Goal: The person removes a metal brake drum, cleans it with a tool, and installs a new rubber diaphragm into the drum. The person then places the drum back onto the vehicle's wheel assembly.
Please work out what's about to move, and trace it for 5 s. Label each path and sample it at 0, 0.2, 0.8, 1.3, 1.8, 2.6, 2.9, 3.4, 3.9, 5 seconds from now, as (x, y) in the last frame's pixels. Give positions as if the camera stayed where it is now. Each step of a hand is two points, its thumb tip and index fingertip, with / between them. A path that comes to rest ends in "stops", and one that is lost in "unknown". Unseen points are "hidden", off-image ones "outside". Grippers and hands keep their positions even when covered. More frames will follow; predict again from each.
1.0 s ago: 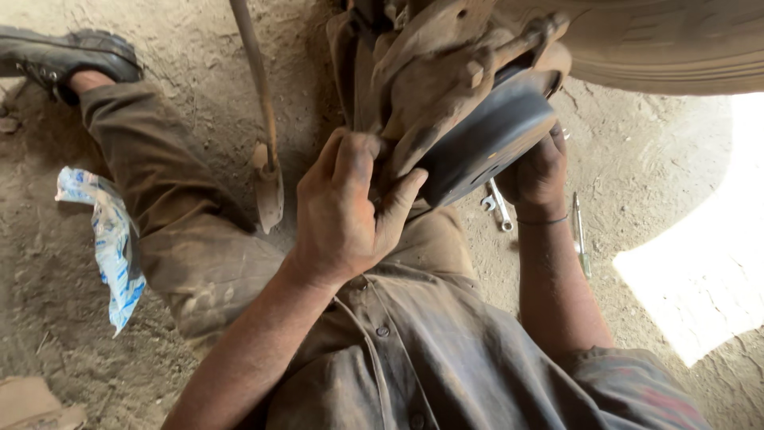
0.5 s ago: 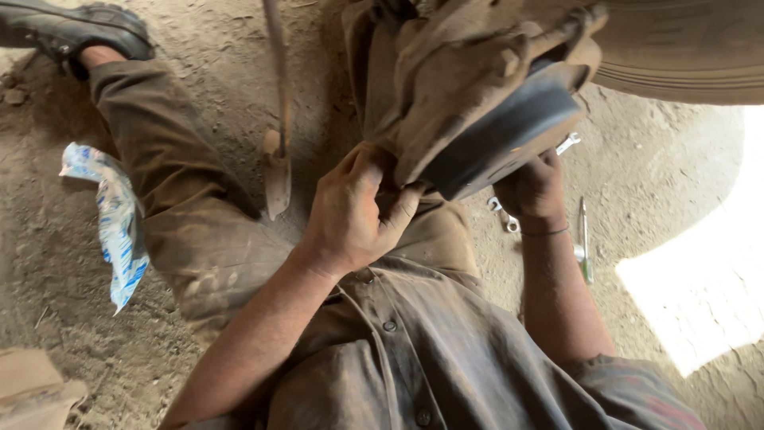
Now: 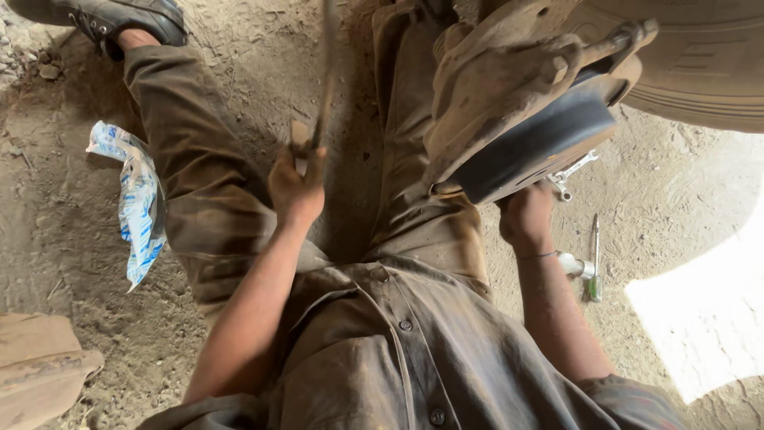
black rubber diaphragm: (537, 146) (511, 116) stops
round metal cover with hose: (303, 155) (301, 170) (531, 219) (620, 134) (547, 164) (520, 155) (479, 175) (476, 184) (472, 168) (512, 137)
left hand: (320, 149)/(308, 156) (307, 175)/(298, 182) (525, 221)/(498, 223) (662, 172)/(577, 147) (532, 217)/(503, 111) (464, 211)/(428, 171) (454, 212)/(422, 166) (452, 195)/(421, 157) (465, 209)/(418, 163) (525, 176)/(469, 59)
right hand: (513, 174)/(506, 163) (475, 194)/(469, 190) (522, 287)/(582, 207) (553, 196)/(576, 148) (546, 199)/(606, 150) (560, 146)/(675, 61) (572, 133)/(586, 113) (594, 139)/(614, 119) (576, 115)/(595, 111) (689, 50)/(665, 6)

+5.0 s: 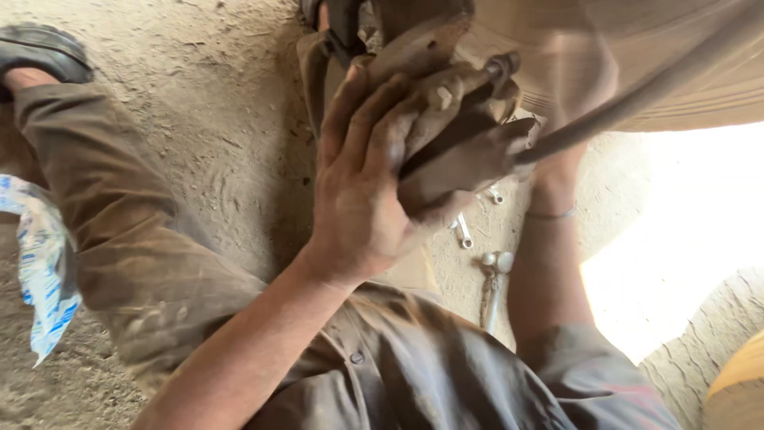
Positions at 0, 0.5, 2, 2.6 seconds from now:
round metal cover with hose: (466, 165) (472, 154) (482, 158) (509, 150)
left hand: (479, 193)/(414, 90) (492, 189)/(421, 82) (507, 171)/(420, 87) (483, 192)/(440, 105)
right hand: (601, 73)/(575, 34) (596, 50)/(537, 34) (594, 80)/(572, 50) (538, 246)/(544, 249)

